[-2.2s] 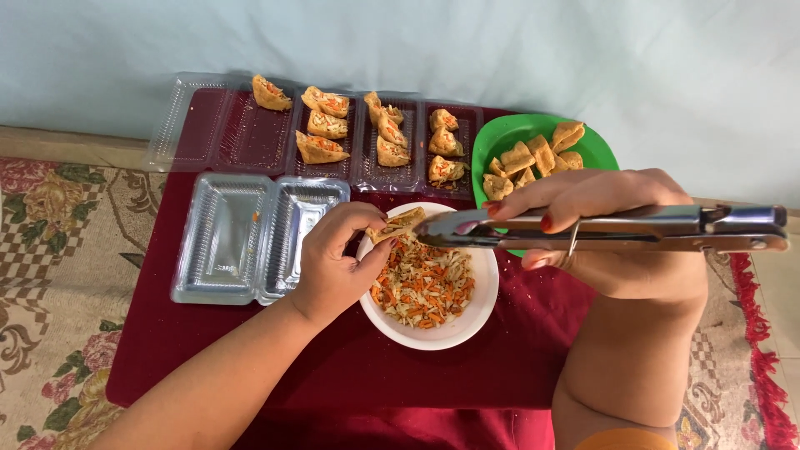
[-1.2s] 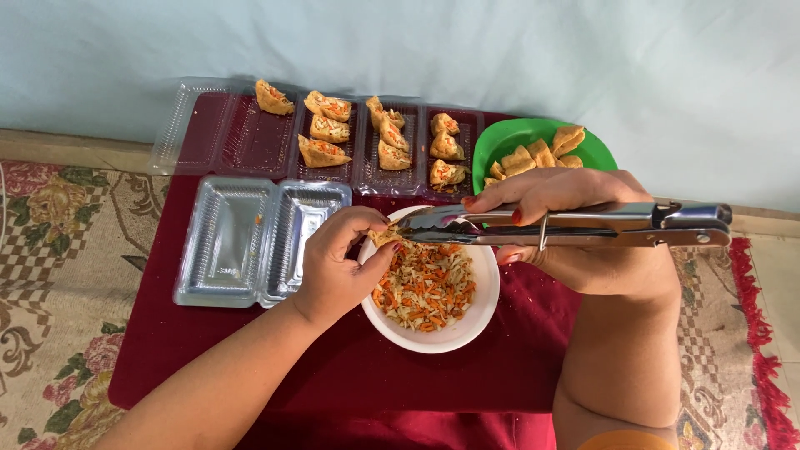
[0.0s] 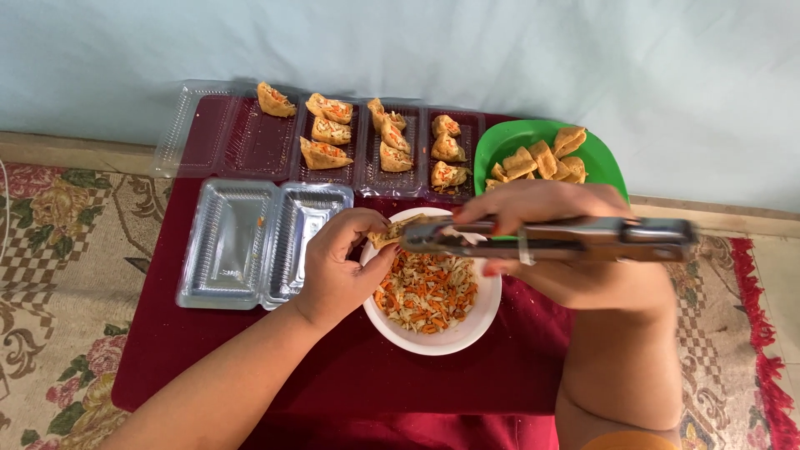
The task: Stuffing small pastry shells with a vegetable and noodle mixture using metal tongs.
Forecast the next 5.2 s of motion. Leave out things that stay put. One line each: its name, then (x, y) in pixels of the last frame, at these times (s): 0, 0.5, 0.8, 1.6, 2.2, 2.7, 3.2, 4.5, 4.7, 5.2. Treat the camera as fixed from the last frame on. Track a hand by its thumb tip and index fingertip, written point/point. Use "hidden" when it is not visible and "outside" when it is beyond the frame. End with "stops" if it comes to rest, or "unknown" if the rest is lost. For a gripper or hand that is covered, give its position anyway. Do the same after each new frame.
metal tongs: (548, 239) (530, 258) (519, 258) (582, 242) (562, 243) (620, 280) (564, 288) (552, 294) (567, 294) (590, 260)
fried pastry shell: (392, 231) (398, 229) (399, 230) (396, 236) (389, 237) (397, 232) (402, 259) (418, 261) (416, 255) (401, 227)
left hand: (393, 248)/(383, 228) (390, 250)/(381, 229) (391, 249)/(382, 228) (392, 254)/(385, 232) (395, 252)/(386, 230) (389, 256)/(381, 234) (392, 278)/(399, 252) (400, 281)/(411, 268) (399, 276)/(412, 251) (388, 241)/(396, 207)
right hand: (481, 268)/(502, 230) (517, 284)/(476, 262) (499, 287)/(478, 257) (516, 262)/(540, 243) (493, 261)/(526, 245) (548, 300)/(592, 272) (544, 303)/(596, 275) (529, 302)/(571, 279) (544, 306)/(590, 281) (568, 274)/(602, 234)

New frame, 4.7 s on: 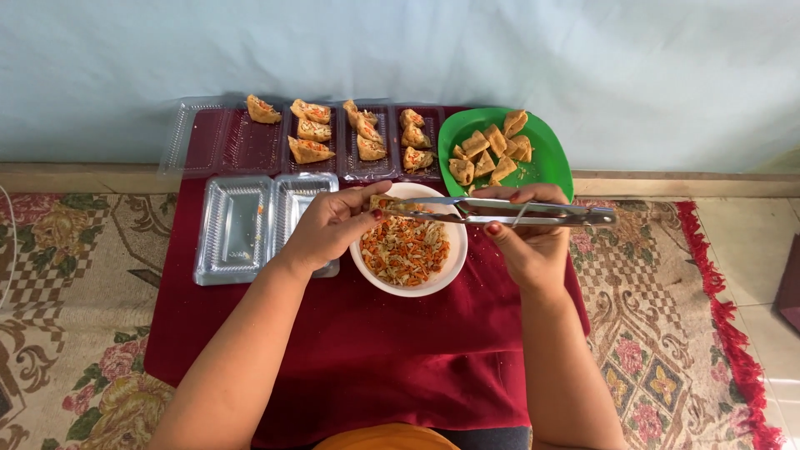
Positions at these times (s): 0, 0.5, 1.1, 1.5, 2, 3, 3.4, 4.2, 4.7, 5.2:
metal tongs: (502, 211) (521, 190) (503, 189) (497, 195) (524, 182) (511, 192) (510, 194) (505, 207) (515, 204) (519, 197)
fried pastry shell: (392, 205) (378, 185) (373, 180) (379, 178) (390, 190) (390, 191) (392, 193) (387, 185) (390, 186) (392, 191)
left hand: (380, 221)/(390, 205) (370, 196)/(373, 169) (363, 191)/(363, 169) (372, 197)/(368, 171) (374, 202)/(376, 182) (379, 205)/(381, 184) (379, 205)/(383, 184) (374, 203)/(377, 180) (374, 205)/(378, 182) (373, 202)/(386, 188)
right hand: (487, 221)/(518, 200) (506, 202)/(527, 170) (492, 208)/(500, 177) (485, 213)/(496, 185) (512, 196)/(543, 170) (489, 203)/(523, 185) (487, 205)/(519, 186) (491, 227)/(499, 203) (496, 226)/(513, 203) (493, 208)/(529, 191)

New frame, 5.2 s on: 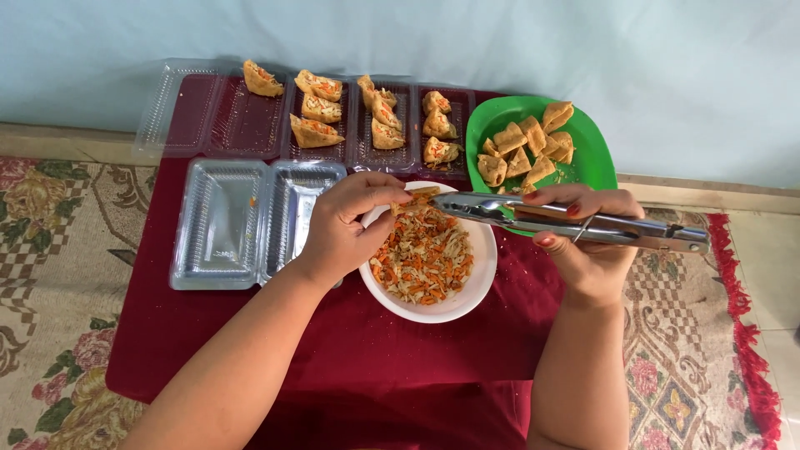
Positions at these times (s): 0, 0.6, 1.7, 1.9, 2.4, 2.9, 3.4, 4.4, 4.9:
metal tongs: (569, 222) (539, 242) (570, 227) (560, 227) (569, 229) (570, 227) (582, 222) (565, 230) (559, 231)
right hand: (535, 233)/(582, 216) (498, 255)/(535, 241) (534, 237)/(578, 220) (525, 234)/(568, 219) (538, 237)/(579, 221) (535, 236)/(578, 216) (551, 229)/(593, 212) (533, 240)/(570, 222) (526, 241)/(562, 226)

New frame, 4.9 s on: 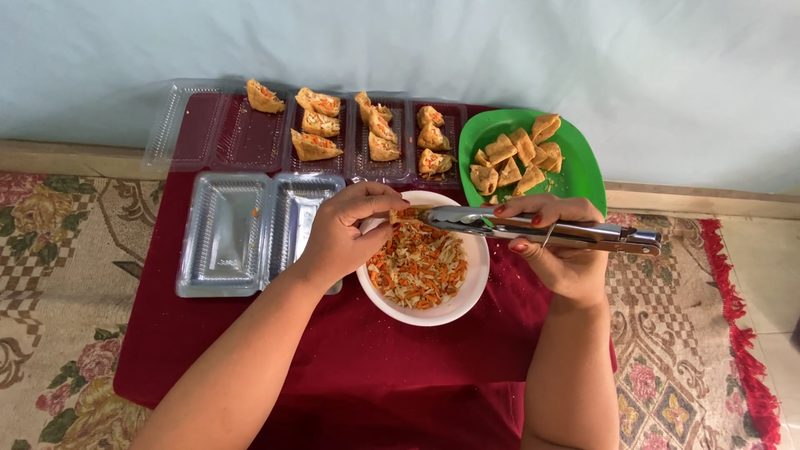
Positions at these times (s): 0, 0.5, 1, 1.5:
metal tongs: (540, 230) (541, 231) (481, 243) (559, 225)
right hand: (510, 241)/(543, 226) (518, 249)/(549, 217) (452, 262)/(469, 236) (541, 247)/(578, 213)

